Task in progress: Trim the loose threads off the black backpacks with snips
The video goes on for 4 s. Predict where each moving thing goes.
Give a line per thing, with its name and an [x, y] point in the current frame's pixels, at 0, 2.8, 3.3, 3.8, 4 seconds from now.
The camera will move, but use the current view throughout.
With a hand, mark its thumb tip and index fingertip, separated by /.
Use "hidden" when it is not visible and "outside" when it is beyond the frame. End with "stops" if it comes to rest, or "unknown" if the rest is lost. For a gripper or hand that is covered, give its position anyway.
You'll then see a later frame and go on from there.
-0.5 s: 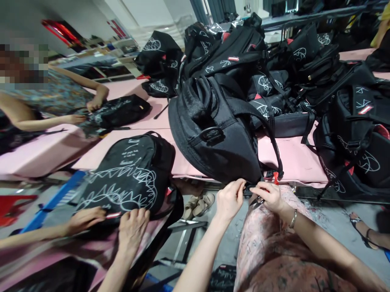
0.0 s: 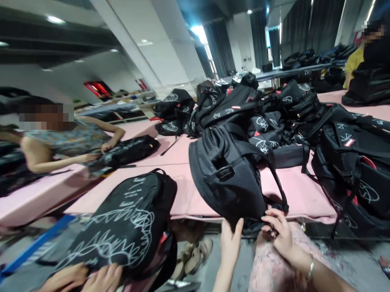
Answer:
black backpack with white scribble print: [230, 177] [246, 232] [259, 218] [250, 233] [274, 244]
thread snips with red ribbon: [272, 231] hidden [336, 228] [314, 255] hidden
left hand: [239, 220]/[231, 212] outside outside/[199, 278] [234, 266]/[225, 253] outside/[267, 258]

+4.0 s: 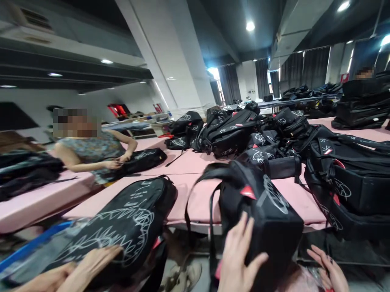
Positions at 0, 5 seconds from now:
black backpack with white scribble print: [259, 217] [265, 229]
left hand: [262, 257]/[252, 226] [230, 219]/[232, 215]
right hand: [320, 252]/[312, 247] [339, 274]/[338, 278]

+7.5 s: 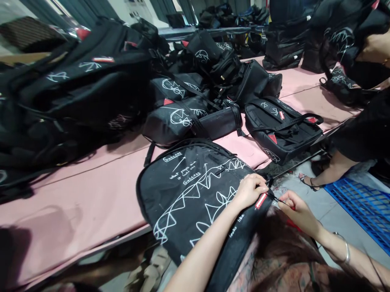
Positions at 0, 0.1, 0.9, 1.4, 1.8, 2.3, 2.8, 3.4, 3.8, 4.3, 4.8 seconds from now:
black backpack with white scribble print: [201, 207] [202, 207] [203, 209] [199, 211] [199, 211] [200, 209] [202, 207] [201, 207] [200, 208] [199, 213] [197, 213]
thread snips with red ribbon: [282, 203] [283, 203] [283, 209] [278, 219] [276, 219] [276, 205] [277, 187] [273, 187] [266, 193] [269, 185] [267, 192]
left hand: [267, 188]/[267, 191] [267, 188]/[267, 192] [250, 212]/[253, 206] [249, 210]/[257, 210] [253, 211]/[262, 209] [259, 222]/[261, 225] [245, 233]/[240, 215] [247, 234]/[240, 216] [249, 235]/[241, 217] [231, 246]/[233, 225] [232, 248]/[232, 226]
right hand: [279, 203]/[281, 205] [276, 202]/[280, 205] [284, 216]/[281, 208] [279, 226]/[273, 218] [275, 223]/[270, 218] [278, 209]/[274, 204] [278, 189]/[273, 185] [273, 189]/[270, 188] [267, 195]/[263, 195] [270, 187]/[269, 186] [265, 195]/[267, 195]

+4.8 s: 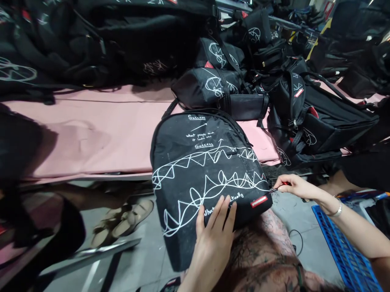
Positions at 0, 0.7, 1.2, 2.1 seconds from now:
thread snips with red ribbon: [278, 187] [278, 189] [276, 190] [266, 195]
right hand: [277, 190]/[277, 190] [277, 190]/[276, 191] [274, 193]/[272, 192] [265, 198]/[263, 198]

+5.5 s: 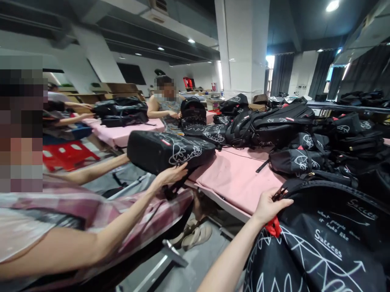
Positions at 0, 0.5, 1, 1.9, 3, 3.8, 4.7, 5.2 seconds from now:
black backpack with white scribble print: [326, 243] [321, 270] [315, 273] [314, 262] [307, 261] [310, 267] [308, 262] [314, 264]
thread snips with red ribbon: [273, 223] [271, 255] [260, 256] outside outside outside outside [361, 242]
left hand: [293, 201]/[287, 198] [277, 244]/[282, 250] [260, 246]/[268, 251] outside/[320, 288] [266, 255]/[261, 247] [262, 249]/[262, 250] [332, 274]/[319, 264] [318, 272]/[320, 266]

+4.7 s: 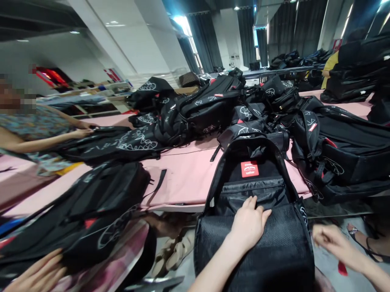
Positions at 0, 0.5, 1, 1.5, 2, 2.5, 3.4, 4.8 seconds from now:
black backpack with white scribble print: [255, 215] [254, 215] [258, 220] [253, 220] [249, 223] [244, 225] [236, 226] [233, 233]
thread snips with red ribbon: [332, 253] [280, 180] [283, 228] [302, 194] [255, 208] [241, 221] [243, 203] [228, 201]
left hand: [269, 212]/[264, 210] [258, 219]/[262, 212] [213, 178]/[214, 177] [214, 180]/[214, 175] [207, 187]/[209, 184] [181, 190]/[190, 189] [199, 193]/[203, 197] unknown
right hand: [314, 235]/[317, 246] [280, 175]/[265, 160] [283, 205]/[263, 195] [290, 195]/[279, 187] [246, 197]/[241, 195] [243, 203]/[236, 198] [237, 199]/[240, 195] [234, 200]/[231, 191]

